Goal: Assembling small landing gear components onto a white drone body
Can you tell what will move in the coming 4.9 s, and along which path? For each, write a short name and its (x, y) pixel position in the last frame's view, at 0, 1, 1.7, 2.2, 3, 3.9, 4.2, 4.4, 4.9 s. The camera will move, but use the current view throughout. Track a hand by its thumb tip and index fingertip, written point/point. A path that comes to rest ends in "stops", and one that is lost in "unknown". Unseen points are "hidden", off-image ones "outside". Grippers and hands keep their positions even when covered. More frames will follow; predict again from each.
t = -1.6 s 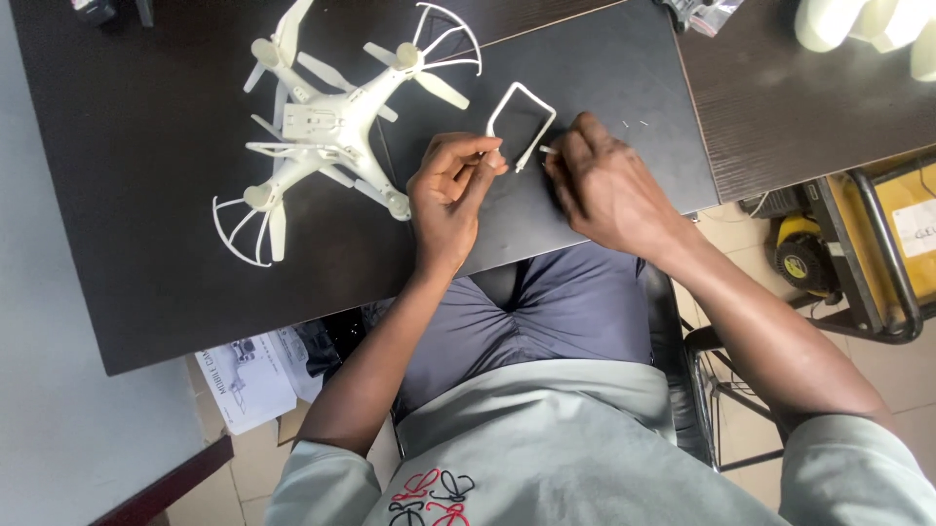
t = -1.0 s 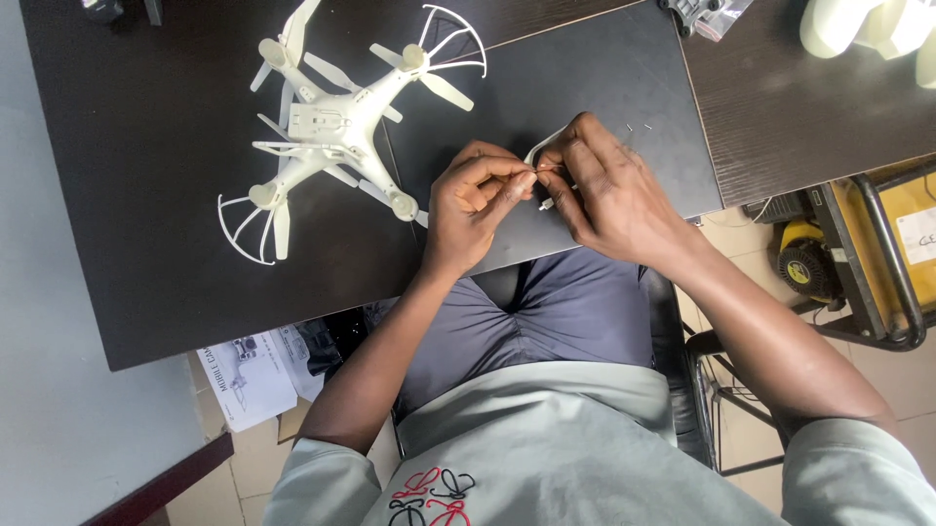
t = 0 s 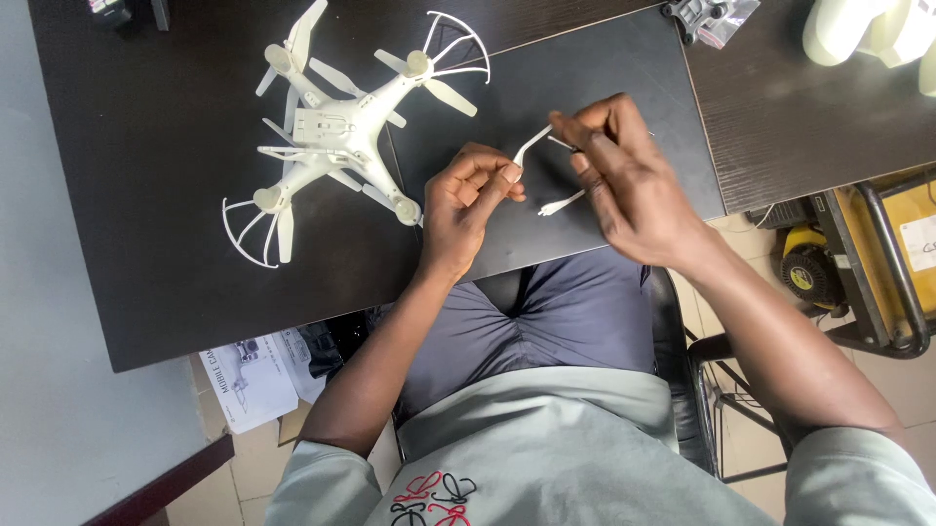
white U-shaped landing skid: (548, 131) (556, 162) (549, 166) (549, 167) (558, 226) (557, 228) (557, 232) (554, 223) (539, 178)
small black screwdriver: (570, 146) (579, 177) (581, 175) (582, 173) (580, 177) (579, 189) stops
left hand: (514, 172)/(516, 177) (519, 174)/(522, 177) (523, 179)/(527, 180) (525, 182)/(528, 185) (527, 182)/(533, 182) (534, 188)/(540, 185) (536, 193)/(540, 189) (536, 193)/(542, 185) (531, 191)/(540, 165)
right hand: (577, 157)/(554, 119) (555, 176)/(561, 172) (556, 176)/(564, 172) (554, 178)/(567, 174) (553, 179)/(557, 177) (546, 182)/(550, 188) (545, 186)/(552, 189) (552, 180)/(559, 187) (547, 177)/(557, 187)

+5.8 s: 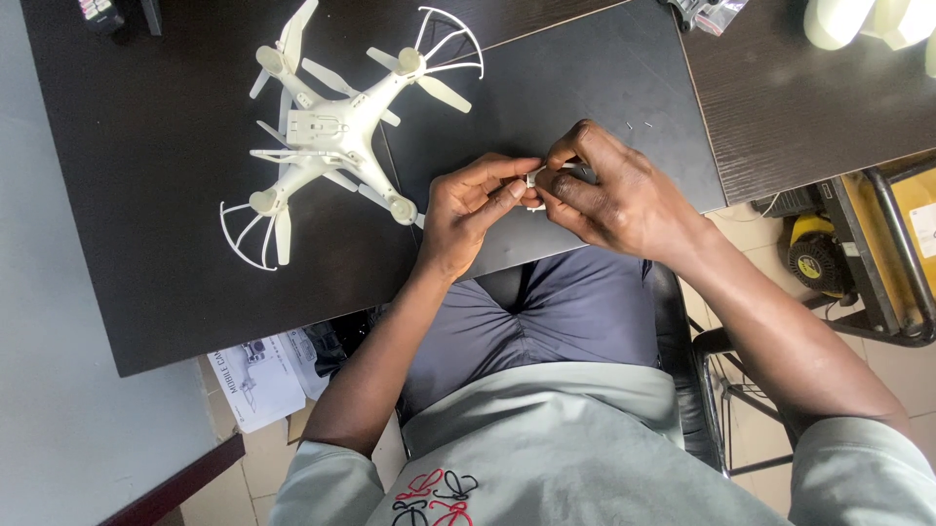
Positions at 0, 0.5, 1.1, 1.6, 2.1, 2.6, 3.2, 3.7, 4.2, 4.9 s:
small black screwdriver: (579, 172) (579, 172) (580, 174) (576, 173) (579, 172) (580, 171) (543, 185) stops
right hand: (541, 184)/(564, 198) (536, 183)/(558, 198) (533, 181)/(555, 195) (535, 181)/(552, 192) (543, 183)/(557, 195) (541, 184)/(553, 193) (538, 184)/(547, 187) stops

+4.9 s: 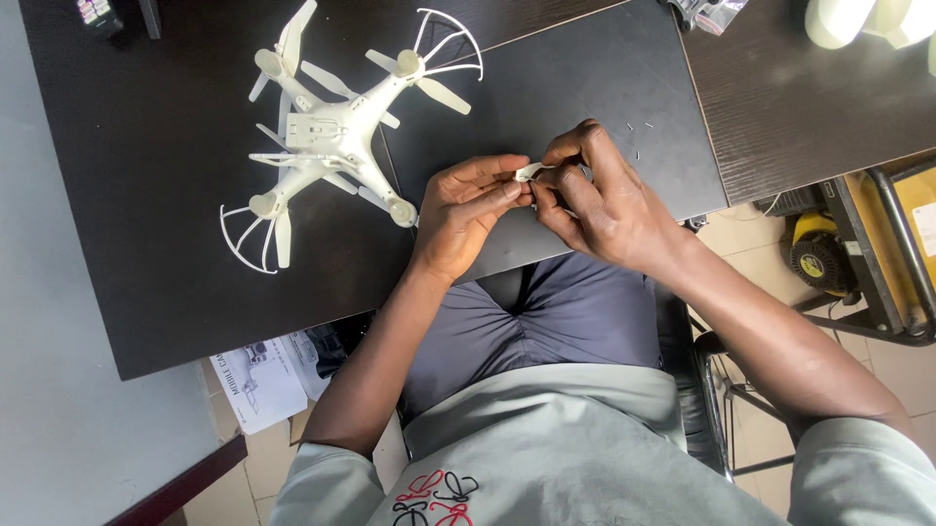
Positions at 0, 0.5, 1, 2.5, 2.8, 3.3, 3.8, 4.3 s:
white U-shaped landing skid: (529, 171) (528, 171) (528, 169) (538, 164) (541, 152) (547, 144) (546, 148) (632, 220)
small black screwdriver: (541, 180) (538, 182) (538, 179) hidden hidden (541, 192) (549, 229) (599, 141)
left hand: (517, 188)/(522, 160) (520, 185)/(521, 160) (520, 184)/(523, 156) (524, 183)/(525, 156) (513, 176)/(516, 150) (506, 170)/(514, 149) (513, 176)/(521, 154) (524, 227)/(528, 198)
right hand: (539, 178)/(548, 184) (537, 181)/(546, 184) (536, 177)/(546, 174) (534, 178)/(549, 180) (561, 152)/(579, 153) (554, 175)/(548, 162) (532, 178)/(532, 170) (594, 108)/(590, 120)

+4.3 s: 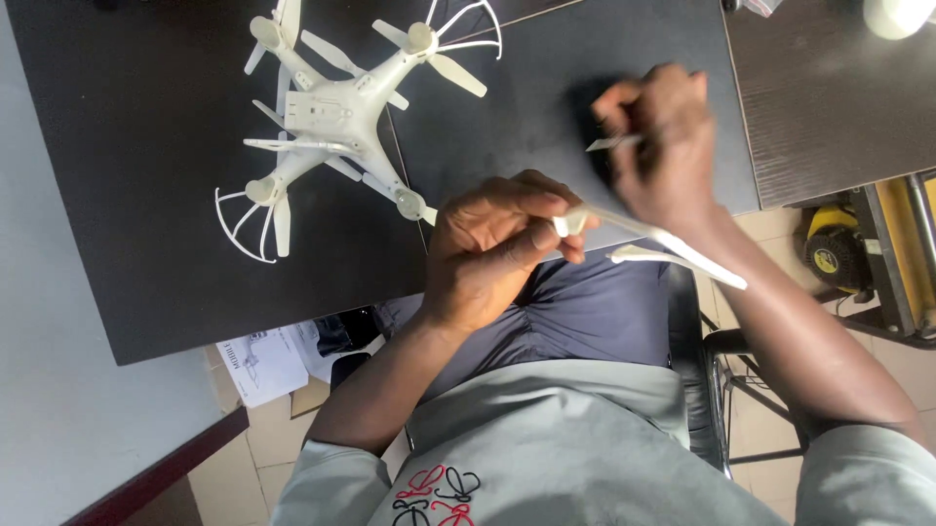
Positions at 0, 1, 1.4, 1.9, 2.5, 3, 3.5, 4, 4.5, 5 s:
white U-shaped landing skid: (673, 243) (685, 296) (693, 226) (656, 236) (661, 174) (637, 159) (623, 139) (613, 136) (585, 137) (606, 103)
small black screwdriver: (626, 140) hidden hidden (652, 140) (676, 68) hidden hidden hidden (596, 179) (637, 139)
left hand: (550, 241)/(557, 212) (576, 247)/(585, 231) (566, 226)/(581, 191) (556, 213)/(570, 189) (551, 202)/(560, 169) (527, 186)/(535, 150) (524, 155)/(530, 131) (533, 148)/(535, 130) (562, 170)/(567, 162) (529, 144)/(543, 149)
right hand: (624, 105)/(618, 117) (560, 142)/(586, 156) (562, 146)/(584, 160) (598, 125)/(628, 119) (677, 76)/(660, 99) (620, 149)/(603, 141) (580, 147)/(587, 149) (650, 111)/(650, 122) (587, 160)/(597, 159) (641, 165)/(624, 104)

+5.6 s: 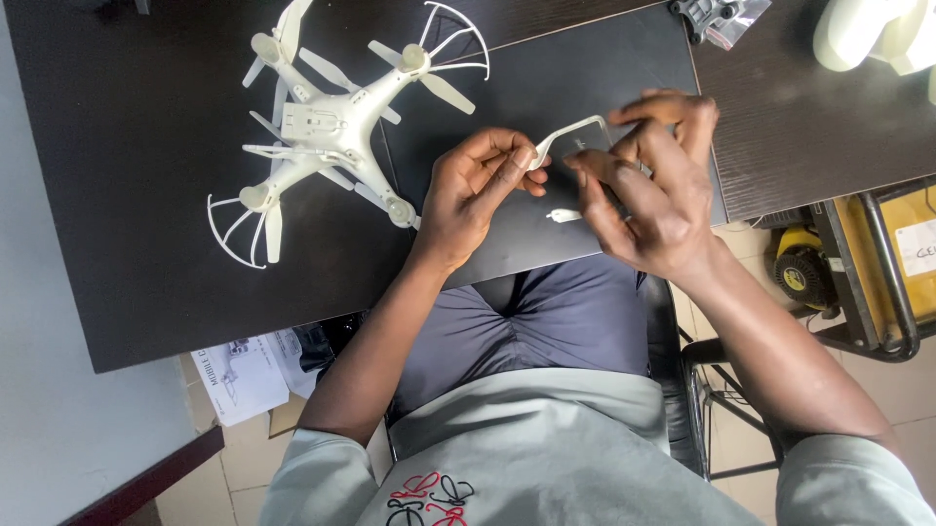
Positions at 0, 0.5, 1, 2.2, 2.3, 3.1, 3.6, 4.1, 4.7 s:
white U-shaped landing skid: (594, 120) (586, 131) (582, 147) (580, 160) (580, 160) (572, 170) (571, 180) (594, 193) (601, 207)
small black screwdriver: (597, 174) (595, 188) (603, 195) (610, 206) (610, 206) hidden hidden hidden hidden
left hand: (526, 156)/(536, 157) (530, 162)/(538, 165) (539, 170)/(547, 175) (549, 177)/(553, 181) (549, 180)/(554, 180) (547, 188)/(568, 160) (548, 193)/(568, 166) (559, 215)/(580, 187) (555, 225)/(581, 197)
right hand: (581, 168)/(581, 162) (568, 180)/(582, 176) (568, 184)/(577, 179) (570, 180)/(574, 179) (572, 175)/(574, 179) (571, 193)/(595, 184) (567, 206)/(578, 187) (596, 223)/(612, 208) (596, 232)/(610, 223)

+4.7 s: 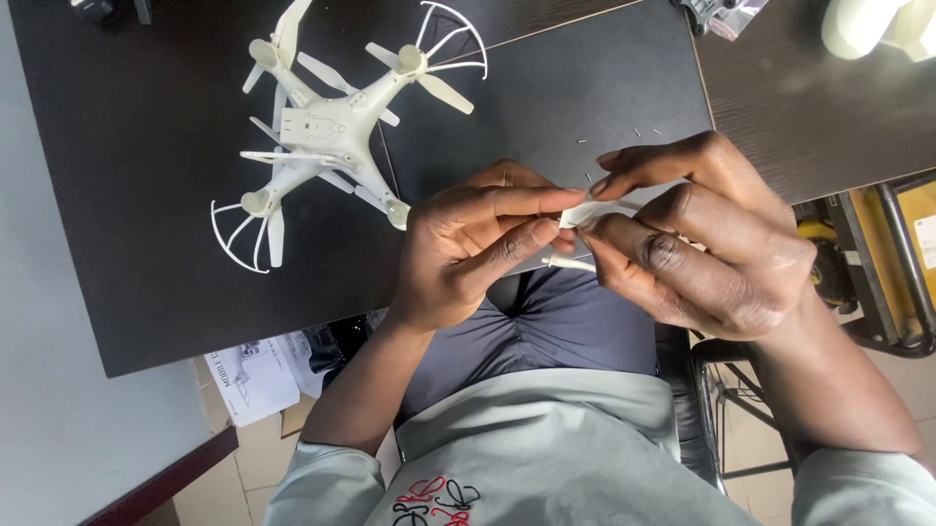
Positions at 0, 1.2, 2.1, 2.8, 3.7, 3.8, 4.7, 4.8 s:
white U-shaped landing skid: (594, 209) (565, 200) (570, 185) (566, 171) (573, 133) (578, 132) (562, 98) (561, 98)
small black screwdriver: hidden hidden hidden (601, 194) (603, 132) (606, 130) (569, 177) (564, 180)
left hand: (547, 228)/(573, 199) (533, 203)/(556, 184) (533, 191)/(559, 173) (526, 180)/(547, 164) (513, 151)/(518, 134) (512, 151)/(519, 134) (504, 140)/(499, 121) (501, 137)/(499, 119)
right hand: (587, 236)/(602, 226) (561, 240)/(565, 206) (560, 213)/(583, 201) (567, 200)/(603, 185) (583, 121)/(588, 124) (588, 120)/(595, 123) (567, 202)/(568, 189) (558, 201)/(554, 186)

